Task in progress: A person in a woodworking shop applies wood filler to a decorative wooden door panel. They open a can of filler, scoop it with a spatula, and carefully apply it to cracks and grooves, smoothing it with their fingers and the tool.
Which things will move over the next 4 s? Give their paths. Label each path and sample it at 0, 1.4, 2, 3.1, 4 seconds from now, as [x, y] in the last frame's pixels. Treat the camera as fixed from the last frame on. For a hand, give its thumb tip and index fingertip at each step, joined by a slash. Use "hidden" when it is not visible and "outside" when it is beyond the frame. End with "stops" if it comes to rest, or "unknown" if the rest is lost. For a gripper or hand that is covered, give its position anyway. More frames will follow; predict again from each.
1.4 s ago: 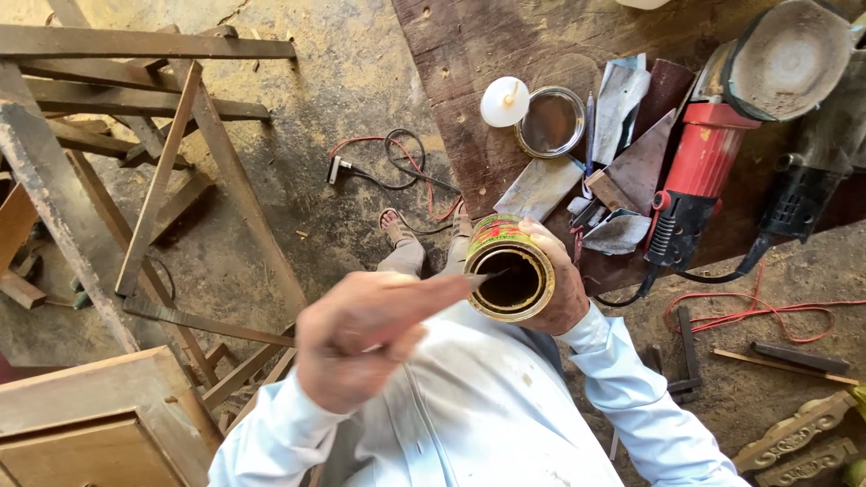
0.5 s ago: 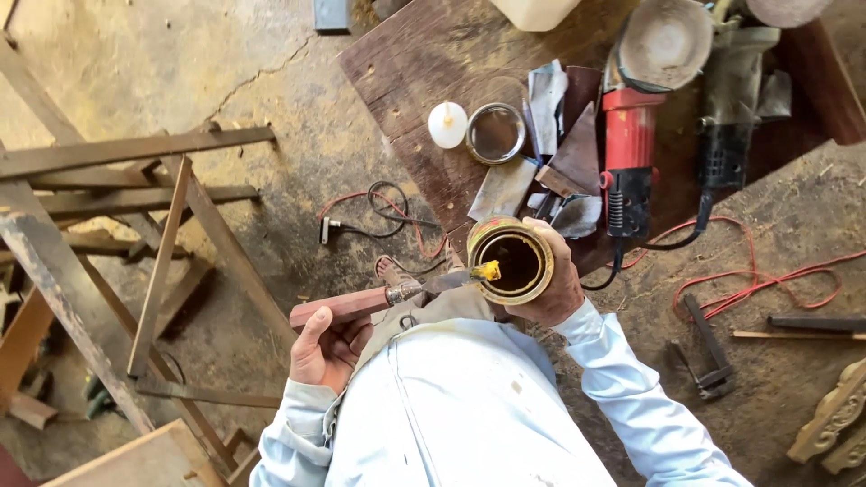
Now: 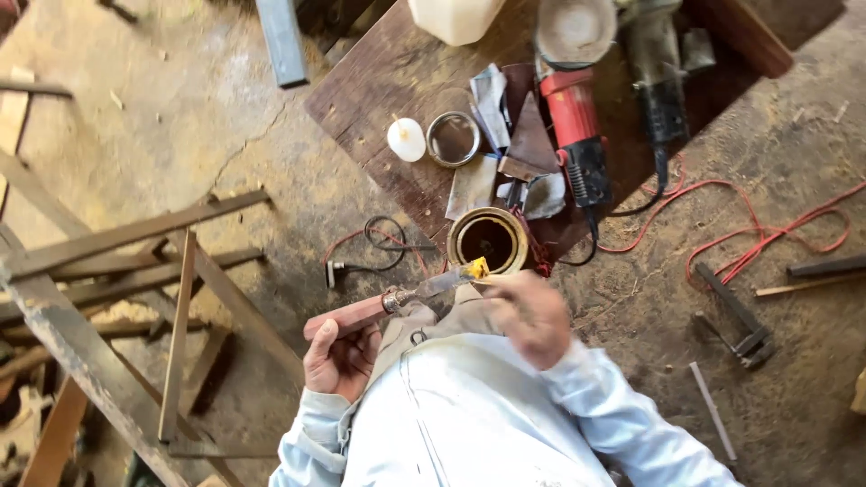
wooden-handled putty knife: [392, 300] [349, 348] [350, 330] [356, 346] [335, 342]
round metal can lid: [453, 139] [446, 139] [496, 227] [483, 242] [479, 245]
left hand: [332, 322]/[363, 312] [365, 384]/[338, 358] [355, 365]/[341, 335] [358, 382]/[346, 351] [341, 372]/[327, 344]
right hand: [493, 299]/[483, 292] [443, 172]/[425, 102] [491, 262]/[528, 226] [470, 270]/[457, 209] [439, 241]/[459, 190]

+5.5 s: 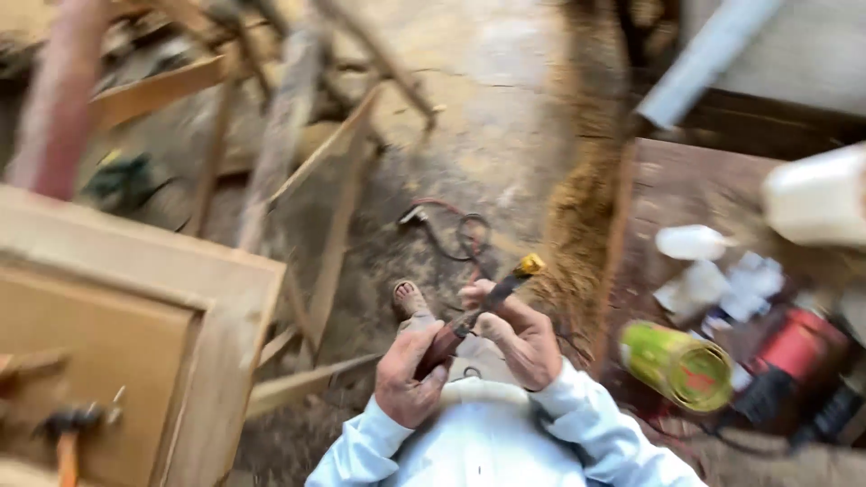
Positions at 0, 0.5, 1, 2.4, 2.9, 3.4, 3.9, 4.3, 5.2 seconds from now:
wooden-handled putty knife: [463, 325] [358, 291] [298, 344] [281, 340] [287, 343] [283, 343] [280, 342] [277, 342] [271, 346]
left hand: [437, 359]/[436, 324] [249, 391]/[255, 375] [156, 395]/[105, 401] [156, 369]/[172, 373] [154, 368]/[164, 364] [146, 368]/[161, 370] [156, 372]/[169, 376] [156, 380]/[172, 379] [142, 370]/[158, 368]
right hand: [484, 320]/[474, 293] [316, 275]/[324, 285] [273, 343]/[295, 358] [251, 341]/[268, 358] [258, 346]/[281, 355] [255, 346]/[276, 354] [253, 345]/[273, 354] [248, 342]/[270, 355] [242, 346]/[265, 357]

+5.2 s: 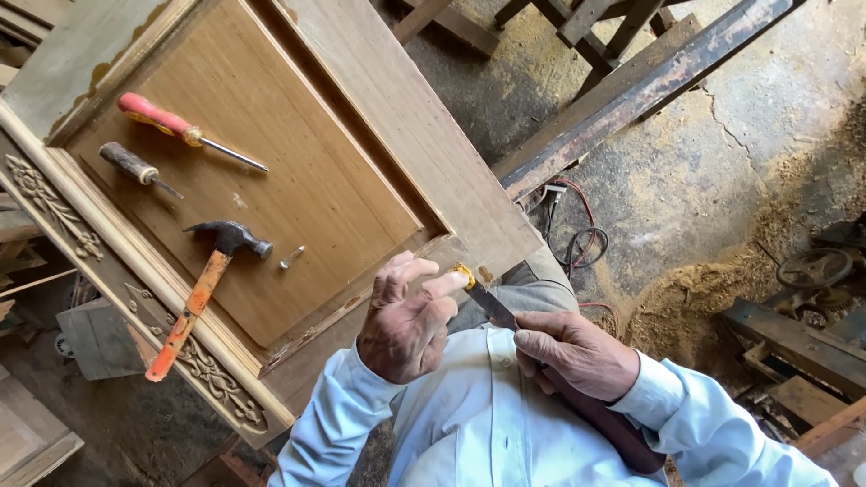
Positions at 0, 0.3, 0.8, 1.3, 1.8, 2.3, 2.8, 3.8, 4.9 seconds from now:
wooden-handled putty knife: [555, 367] [551, 367] [551, 366] [549, 368] [551, 363] [554, 358] [552, 358] [588, 329] [637, 291]
left hand: [432, 308]/[447, 316] [436, 306]/[448, 318] [431, 304]/[440, 312] [437, 296]/[450, 308] [415, 304]/[433, 310] [423, 316]/[439, 320] [428, 303]/[442, 310] [408, 263]/[402, 257] [433, 206]/[467, 169]
right hand: [513, 335]/[531, 364] [510, 335]/[532, 363] [508, 335]/[529, 363] [505, 336]/[527, 363] [509, 332]/[532, 363] [517, 329]/[492, 341] [511, 329]/[532, 357] [561, 298]/[547, 320] [627, 259]/[593, 258]

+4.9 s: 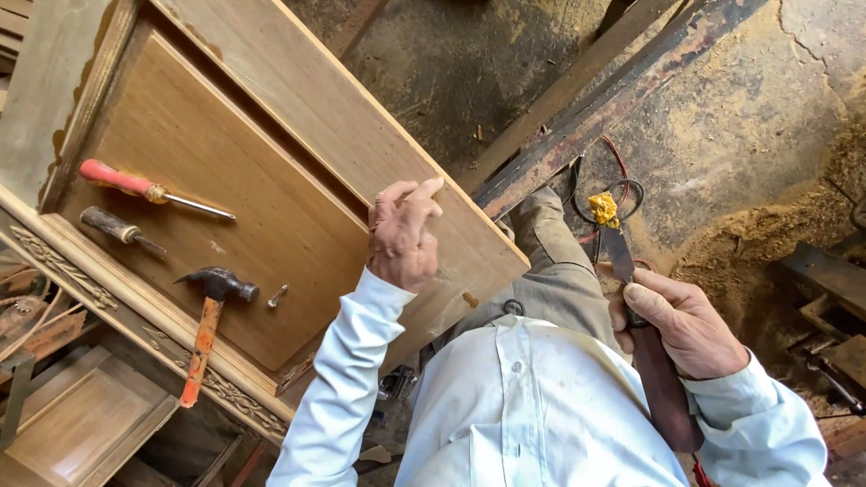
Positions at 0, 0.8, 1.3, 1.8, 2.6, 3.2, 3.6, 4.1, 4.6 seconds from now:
wooden-handled putty knife: [640, 322] [646, 311] [648, 308] [636, 331] [638, 334] [637, 330] [637, 330] [626, 333] [621, 337]
left hand: [411, 236]/[439, 198] [411, 219]/[439, 202] [437, 275]/[466, 258] [493, 278]/[498, 279] [457, 284]/[467, 292] [447, 270]/[452, 265] [438, 283]/[456, 287] [471, 297]/[471, 304] [461, 290]/[473, 277]
right hand: [628, 288]/[593, 279] [632, 278]/[596, 268] [635, 279]/[604, 276] [626, 302]/[598, 294] [627, 302]/[616, 328] [627, 300]/[601, 296] [625, 299]/[607, 311] [614, 301]/[605, 328] [611, 306]/[596, 324]

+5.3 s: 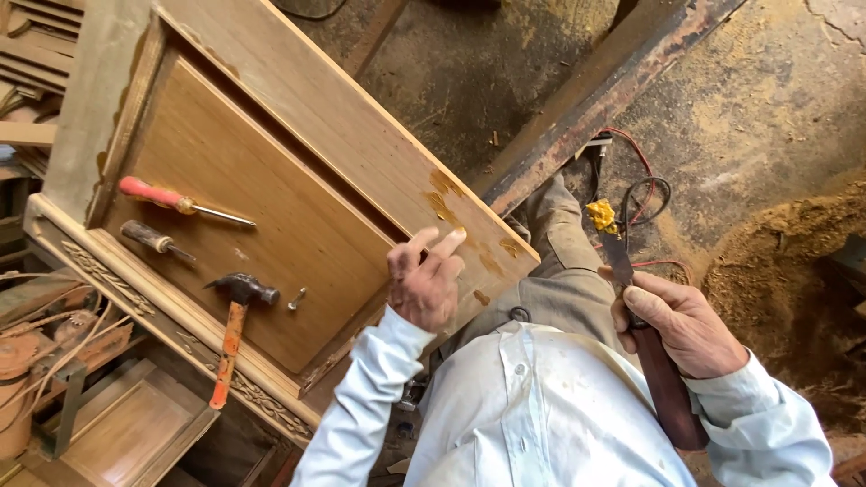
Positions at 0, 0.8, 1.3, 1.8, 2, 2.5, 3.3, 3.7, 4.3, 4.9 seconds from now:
wooden-handled putty knife: [640, 322] [639, 318] [637, 316] [637, 315] [636, 313] [612, 322] [603, 314] [602, 309] [605, 302] [616, 291]
left hand: [441, 268]/[455, 273] [430, 256]/[440, 255] [425, 226]/[427, 225] [442, 226]/[446, 202] [438, 244]/[451, 237] [509, 264]/[523, 271] [401, 254]/[395, 246] [380, 215]/[392, 197] [380, 201]/[390, 187] [399, 193]/[402, 197]
right hand: [626, 291]/[620, 321] [625, 286]/[617, 313] [622, 285]/[618, 317] [624, 282]/[612, 306] [621, 283]/[610, 305] [584, 300]/[567, 306] [578, 289]/[585, 323] [580, 284]/[582, 316] [583, 275]/[586, 308] [592, 264]/[596, 300]

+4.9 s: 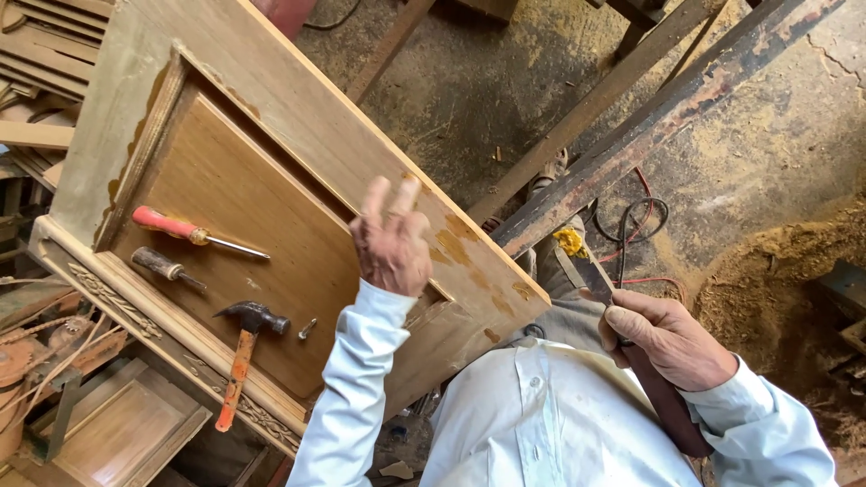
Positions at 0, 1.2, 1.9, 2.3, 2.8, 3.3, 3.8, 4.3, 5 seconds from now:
wooden-handled putty knife: [629, 340] [639, 331] [634, 330] [631, 329] [628, 328] [628, 324] [635, 313] [626, 312] [618, 318]
left hand: [417, 229]/[421, 232] [414, 224]/[420, 229] [372, 249]/[387, 230] [387, 251]/[395, 257] [397, 252]/[407, 257] [415, 232]/[416, 243] [406, 224]/[417, 207] [417, 248]/[425, 239] [508, 269]/[524, 271]
right hand: [606, 311]/[609, 345] [622, 305]/[591, 287] [616, 305]/[596, 301] [612, 302]/[611, 336] [610, 302]/[597, 325] [608, 297]/[597, 321] [619, 290]/[587, 271] [595, 290]/[593, 324] [591, 297]/[580, 321]

